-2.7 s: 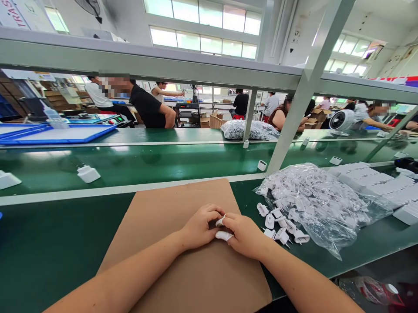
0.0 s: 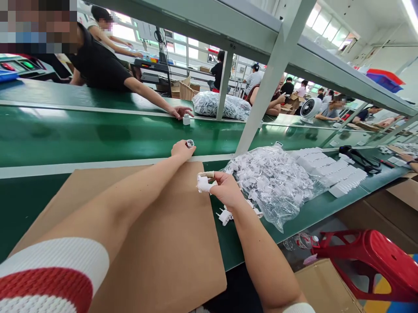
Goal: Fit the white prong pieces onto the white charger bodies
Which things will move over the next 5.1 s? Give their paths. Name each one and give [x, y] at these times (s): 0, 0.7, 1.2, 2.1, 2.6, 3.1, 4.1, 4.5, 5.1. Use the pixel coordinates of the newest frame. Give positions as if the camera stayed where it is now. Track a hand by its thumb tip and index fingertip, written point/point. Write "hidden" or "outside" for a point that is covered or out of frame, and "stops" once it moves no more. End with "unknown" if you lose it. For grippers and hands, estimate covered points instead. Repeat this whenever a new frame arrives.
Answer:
white charger body: [189, 144] hidden [118, 213] [55, 232] [70, 137] hidden hidden hidden hidden
white prong piece: [203, 183] [144, 210] [133, 209] [107, 214] [87, 131] outside stops
left hand: [196, 148]/[192, 145] [179, 220]/[181, 200] [175, 215]/[175, 213] [177, 212]/[179, 207] [117, 144]/[110, 141] [164, 176]/[154, 157] [173, 186]/[167, 168] stops
right hand: [196, 190]/[197, 176] [179, 201]/[180, 190] [178, 206]/[171, 209] [174, 202]/[175, 183] [177, 217]/[170, 205] [184, 211]/[179, 196] stops

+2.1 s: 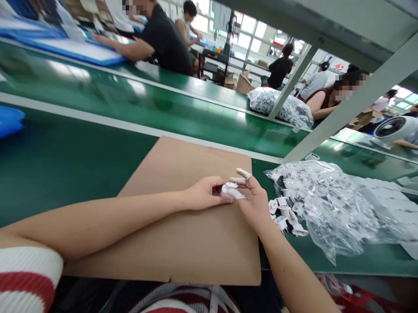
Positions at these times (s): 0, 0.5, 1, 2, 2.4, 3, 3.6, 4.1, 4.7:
white charger body: [227, 194] [186, 114] [116, 80] stops
white prong piece: [229, 188] [186, 111] [143, 99] stops
left hand: [232, 199]/[230, 194] [191, 124]/[186, 121] [219, 162]/[214, 143] [226, 174]/[221, 155] stops
right hand: [230, 189]/[234, 173] [226, 203]/[222, 189] [231, 199]/[229, 185] stops

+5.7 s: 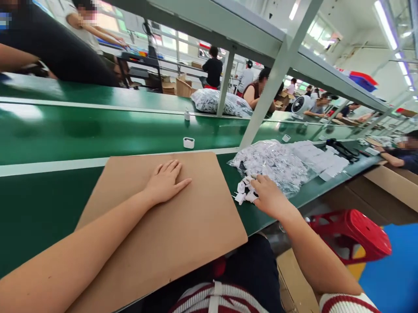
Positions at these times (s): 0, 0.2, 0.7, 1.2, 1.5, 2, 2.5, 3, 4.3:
white charger body: [189, 143] [189, 143] [189, 143] [189, 143] [177, 140] [230, 171] [192, 179] [179, 181] [182, 157]
white prong piece: hidden [245, 190] [218, 168] [213, 169] [213, 170] [214, 168] [203, 179] [195, 183] [181, 159]
left hand: [188, 178]/[180, 164] [187, 178]/[179, 164] [188, 178]/[180, 164] [177, 156]/[160, 147] [173, 143]/[160, 136] [202, 192]/[202, 170] [203, 193]/[201, 185] [202, 192]/[199, 191] [188, 166]/[184, 162]
right hand: [253, 196]/[246, 181] [253, 194]/[245, 188] [218, 163]/[216, 161] [209, 178]/[209, 163] [211, 177]/[204, 164] [214, 175]/[207, 159] [204, 179]/[203, 176] [203, 182]/[206, 186] [200, 184]/[196, 173]

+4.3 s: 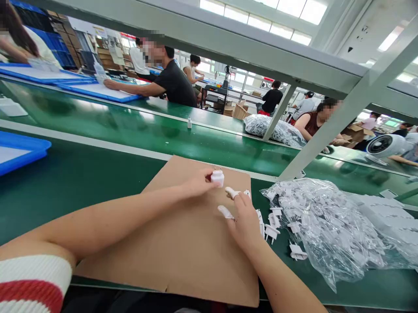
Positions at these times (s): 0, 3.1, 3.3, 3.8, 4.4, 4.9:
white charger body: [217, 181] [105, 120] stops
white prong piece: [217, 175] hidden [97, 116] stops
right hand: [225, 206]/[226, 193] [249, 211]/[237, 201] [245, 211]/[237, 201] stops

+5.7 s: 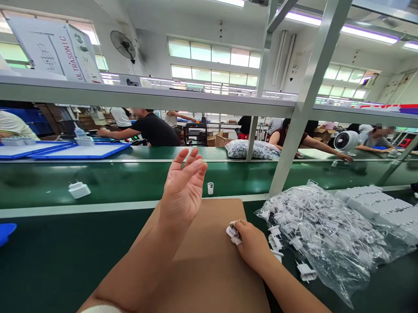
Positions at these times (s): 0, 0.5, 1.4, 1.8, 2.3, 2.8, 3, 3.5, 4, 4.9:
white charger body: [210, 189] [210, 189] [204, 241] [192, 237] [188, 238] [190, 240] [198, 239] [227, 251] [203, 188] [179, 192]
white prong piece: [231, 231] [233, 227] [208, 234] [199, 234] [195, 237] [196, 239] [202, 236] [233, 247] [204, 186] [179, 187]
left hand: [199, 162]/[187, 151] [208, 181]/[196, 181] [218, 254]/[217, 241] [217, 252]/[216, 244] [215, 250]/[216, 246] [215, 250]/[214, 247] [217, 250]/[215, 248] [220, 252]/[217, 241] [201, 189]/[193, 190] [209, 225]/[203, 212]
right hand: [241, 238]/[231, 230] [238, 231]/[230, 222] [222, 234]/[223, 227] [221, 240]/[217, 232] [217, 239]/[213, 241] [220, 242]/[212, 242] [220, 243]/[213, 242] [218, 248]/[215, 227] [217, 253]/[215, 245] [247, 231]/[233, 223]

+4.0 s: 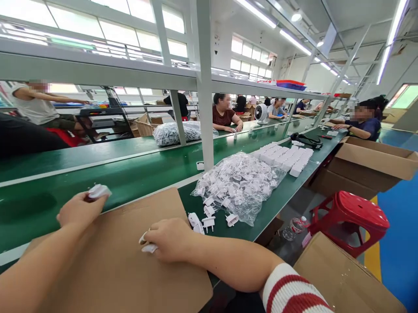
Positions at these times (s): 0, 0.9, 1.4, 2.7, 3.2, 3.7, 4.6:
white charger body: [102, 193] [38, 216] stops
white prong piece: [95, 190] [23, 211] stops
white charger body: [201, 165] [201, 165] [201, 165] [201, 165] [135, 189] [110, 261] [110, 263]
white prong piece: hidden [182, 210] [181, 230] [173, 232] [171, 212] [172, 218] [170, 238]
left hand: [112, 193]/[100, 199] [135, 228]/[126, 218] [135, 230]/[128, 218] [160, 184]/[145, 180] [157, 188]/[150, 181] [149, 265]/[147, 231] [143, 255]/[150, 251]
right hand: [145, 251]/[143, 244] [179, 212]/[162, 213] [168, 232]/[160, 227] [165, 235]/[161, 233] [158, 217]/[160, 206] [149, 227]/[143, 218] [154, 243]/[143, 252]

